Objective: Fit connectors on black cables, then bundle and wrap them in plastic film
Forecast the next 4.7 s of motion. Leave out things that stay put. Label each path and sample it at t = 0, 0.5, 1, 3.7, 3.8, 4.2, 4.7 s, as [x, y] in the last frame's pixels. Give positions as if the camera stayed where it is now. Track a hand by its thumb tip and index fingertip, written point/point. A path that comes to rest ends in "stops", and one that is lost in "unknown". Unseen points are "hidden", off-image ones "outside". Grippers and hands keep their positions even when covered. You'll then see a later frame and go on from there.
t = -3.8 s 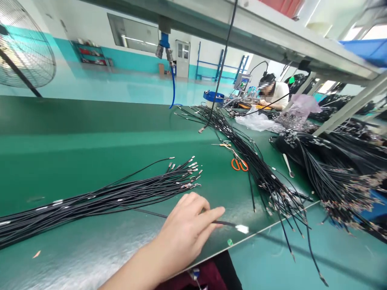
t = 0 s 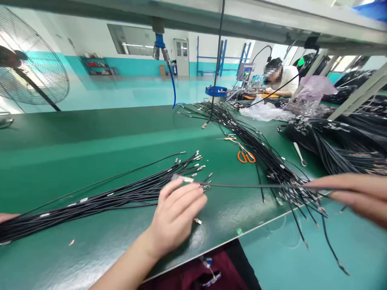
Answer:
black cable with metal connectors: [266, 186] [267, 92] [228, 120] hidden hidden hidden hidden
black cable with metal connectors: hidden hidden hidden hidden hidden [321, 213] [328, 229]
left hand: [195, 205]/[208, 200] [182, 173]/[184, 170] [180, 173]/[182, 168] [187, 194]/[194, 190] [186, 194]/[195, 191] [185, 184]/[184, 192] [184, 184]/[182, 190]

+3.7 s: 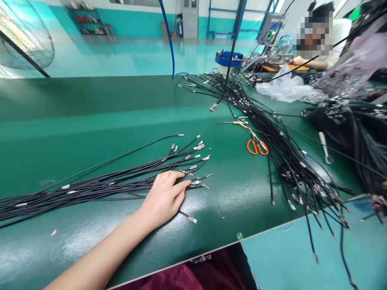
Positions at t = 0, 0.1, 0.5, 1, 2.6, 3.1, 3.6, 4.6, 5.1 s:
black cable with metal connectors: hidden hidden [350, 234] [355, 254] outside [292, 121] hidden hidden hidden
left hand: [182, 191]/[190, 185] [180, 191]/[191, 188] [181, 178]/[180, 185] [179, 177]/[177, 184] [268, 138]/[269, 142] [252, 88]/[251, 85] [181, 197]/[187, 187] [181, 192]/[184, 192] [186, 200]/[189, 189]

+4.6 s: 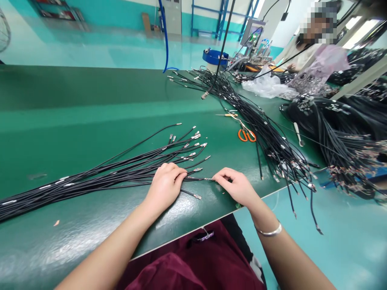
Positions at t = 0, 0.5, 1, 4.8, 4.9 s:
left hand: [185, 174]/[187, 175] [191, 179]/[193, 170] [187, 181]/[191, 178] [179, 196]/[188, 188] [185, 198]/[189, 192]
right hand: [216, 178]/[215, 184] [213, 178]/[213, 184] [213, 185]/[209, 180] unknown

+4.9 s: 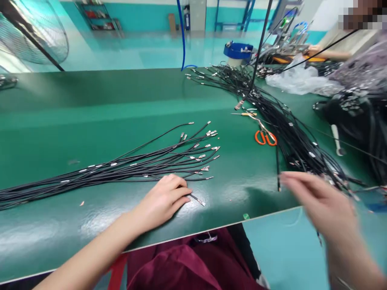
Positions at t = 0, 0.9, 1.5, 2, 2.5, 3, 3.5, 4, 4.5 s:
black cable with metal connectors: hidden [113, 186] [123, 184] [122, 184] [124, 178] [119, 181] [121, 182] [127, 177] [131, 176]
left hand: [187, 198]/[193, 194] [185, 190]/[190, 181] [195, 203]/[201, 195] [193, 201]/[197, 198] [194, 210]/[203, 196] [185, 184]/[190, 180] [182, 185]/[185, 184] stops

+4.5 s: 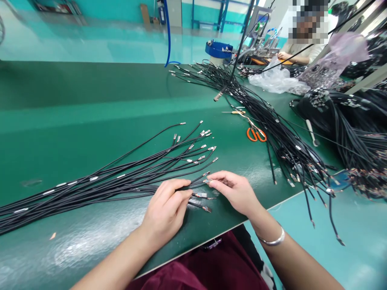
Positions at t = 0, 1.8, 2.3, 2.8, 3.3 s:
black cable with metal connectors: [124, 192] [338, 154] [278, 115] hidden hidden
left hand: [187, 196]/[191, 194] [261, 92]/[263, 95] [224, 45]/[221, 41] [207, 168]/[206, 166] [207, 165]/[209, 165]

